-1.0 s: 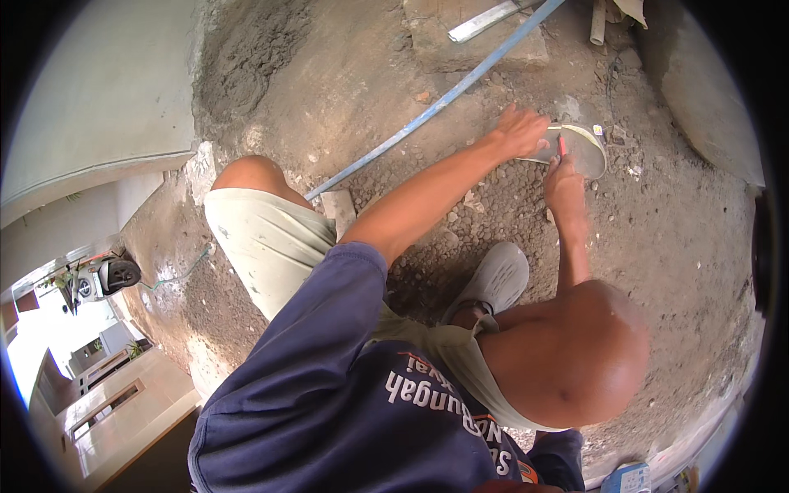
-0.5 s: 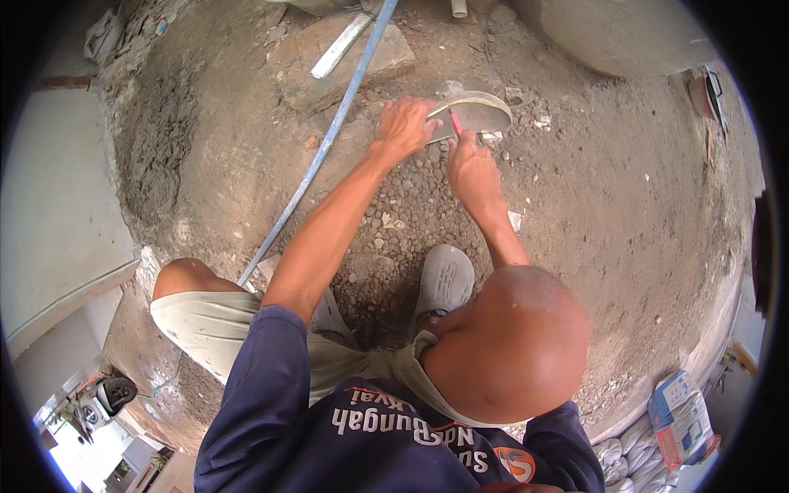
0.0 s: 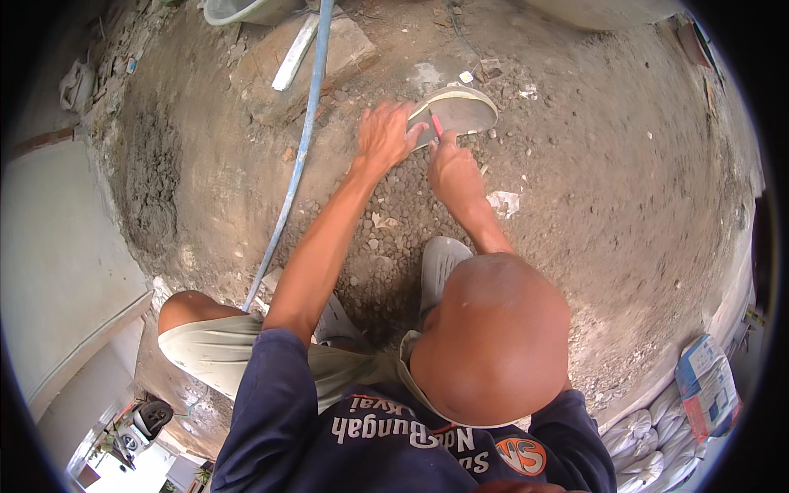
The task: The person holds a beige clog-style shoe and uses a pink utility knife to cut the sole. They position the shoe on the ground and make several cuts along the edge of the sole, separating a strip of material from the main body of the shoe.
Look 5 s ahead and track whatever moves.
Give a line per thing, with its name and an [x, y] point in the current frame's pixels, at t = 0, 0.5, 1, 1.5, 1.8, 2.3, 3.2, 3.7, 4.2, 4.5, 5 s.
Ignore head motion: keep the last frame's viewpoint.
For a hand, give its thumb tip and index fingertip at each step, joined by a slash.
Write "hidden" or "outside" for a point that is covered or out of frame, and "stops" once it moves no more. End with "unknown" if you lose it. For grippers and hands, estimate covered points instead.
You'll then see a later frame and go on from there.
pink utility knife: [436, 126] [444, 134] [439, 130] [439, 139] [435, 133] [441, 151] [442, 152] [442, 157] [450, 166] [454, 170] [443, 155]
left hand: [423, 125]/[412, 110] [424, 128]/[414, 115] [424, 131]/[416, 116] [422, 133]/[412, 117] [419, 138]/[405, 121] [422, 142]/[411, 124] stops
right hand: [433, 146]/[449, 147] [441, 152]/[454, 153] [443, 161]/[456, 159] [445, 170]/[452, 161] [446, 167]/[451, 151] [444, 169]/[448, 168] [442, 176]/[451, 172] [443, 181]/[455, 177] [450, 188]/[461, 186] [452, 185]/[461, 188] [443, 179]/[455, 180]

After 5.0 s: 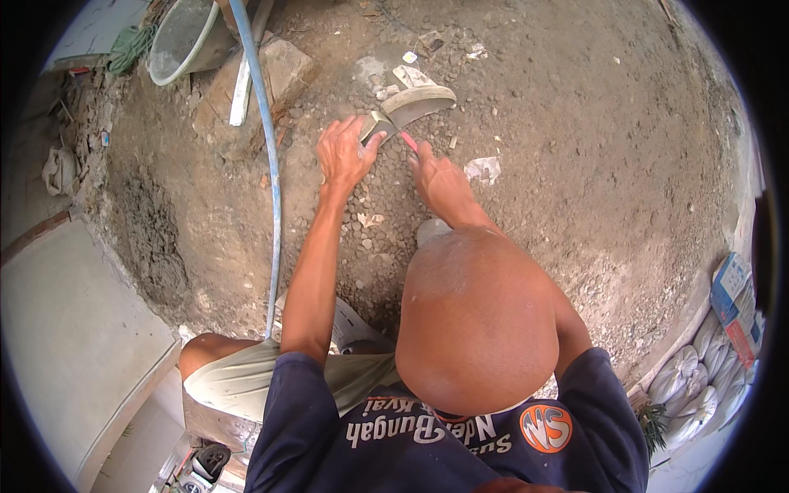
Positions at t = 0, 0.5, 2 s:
beige clog-style shoe: [411, 106] [416, 113] [413, 87]

